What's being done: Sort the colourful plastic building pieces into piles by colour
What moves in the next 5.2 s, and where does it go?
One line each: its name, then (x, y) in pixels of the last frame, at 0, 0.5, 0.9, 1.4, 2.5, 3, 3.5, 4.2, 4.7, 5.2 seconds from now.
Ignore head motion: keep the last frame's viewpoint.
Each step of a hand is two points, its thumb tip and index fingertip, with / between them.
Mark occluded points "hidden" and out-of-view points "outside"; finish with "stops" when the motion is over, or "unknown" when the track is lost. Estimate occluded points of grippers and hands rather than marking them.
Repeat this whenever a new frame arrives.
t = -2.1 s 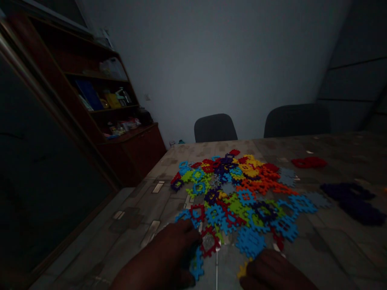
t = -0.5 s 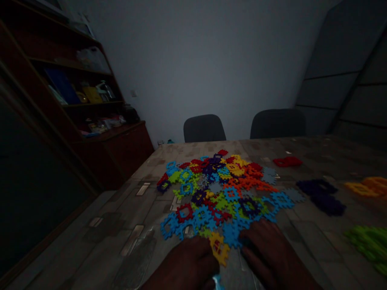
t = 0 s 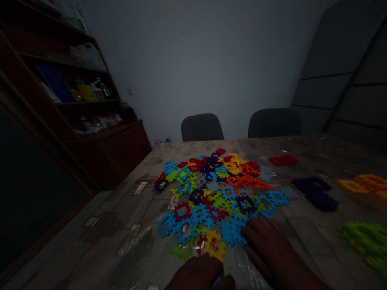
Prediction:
solid blue square piece: (233, 231) (233, 231) (233, 231) (233, 231) (245, 259) (249, 255) stops
blue window piece: (216, 282) (244, 287) (240, 284) stops
left hand: (222, 286)/(218, 285) outside/(243, 283) outside/(237, 260) (194, 232)/(202, 219) unknown

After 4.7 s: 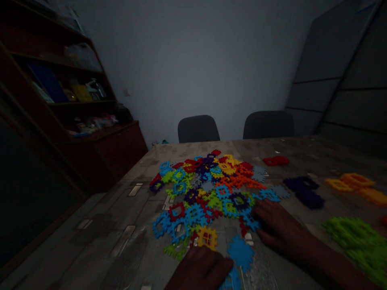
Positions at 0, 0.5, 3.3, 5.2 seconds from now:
solid blue square piece: (241, 253) (241, 253) (266, 261) (287, 257)
red triangle piece: (244, 227) (244, 227) (252, 228) (249, 221)
right hand: (262, 229)/(251, 220) (259, 230)/(247, 207) (268, 238)/(265, 250) (273, 205)/(257, 186)

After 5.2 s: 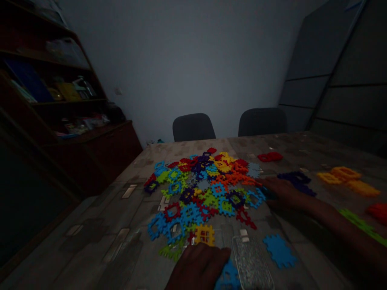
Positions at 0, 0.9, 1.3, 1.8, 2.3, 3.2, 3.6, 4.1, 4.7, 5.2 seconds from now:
blue arch frame piece: (157, 226) (157, 226) (161, 223) (164, 220) (165, 219) (167, 218) (166, 219) (159, 227) (160, 224) (161, 217)
left hand: outside/(228, 252) (200, 246)/(207, 227) (171, 216)/(179, 207) (173, 212)/(180, 208) (173, 213)/(179, 208) (173, 215)/(179, 209) (171, 215)/(177, 208) (161, 210)/(166, 204) (157, 238)/(170, 211) (160, 219)/(164, 198)
right hand: (268, 201)/(252, 183) (227, 261)/(208, 237) (232, 268)/(212, 241) (229, 269)/(214, 245) (231, 269)/(213, 245) (219, 270)/(212, 263) (228, 268)/(210, 246) (226, 265)/(208, 251) (221, 275)/(210, 250) (218, 267)/(210, 248)

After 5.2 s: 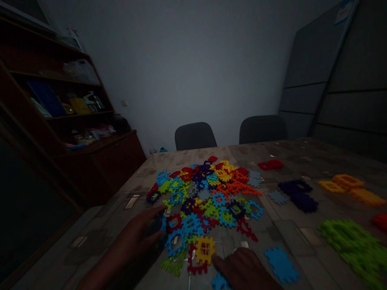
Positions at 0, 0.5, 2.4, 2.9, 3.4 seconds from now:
blue arch frame piece: (163, 228) (184, 230) (189, 237) (171, 218) hidden
left hand: (162, 230)/(166, 208) (182, 240)/(182, 208) (188, 251)/(190, 221) (168, 223)/(170, 206) (186, 237)/(190, 218)
right hand: (220, 282)/(212, 260) outside/(214, 254) (231, 275)/(214, 262) unknown

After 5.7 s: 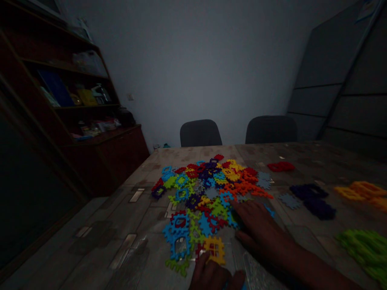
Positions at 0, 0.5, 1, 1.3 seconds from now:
blue open square piece: (233, 217) (235, 221) (245, 240) (244, 214)
right hand: (244, 230)/(225, 201) (243, 227)/(225, 201) (253, 250)/(231, 213) (249, 223)/(237, 196)

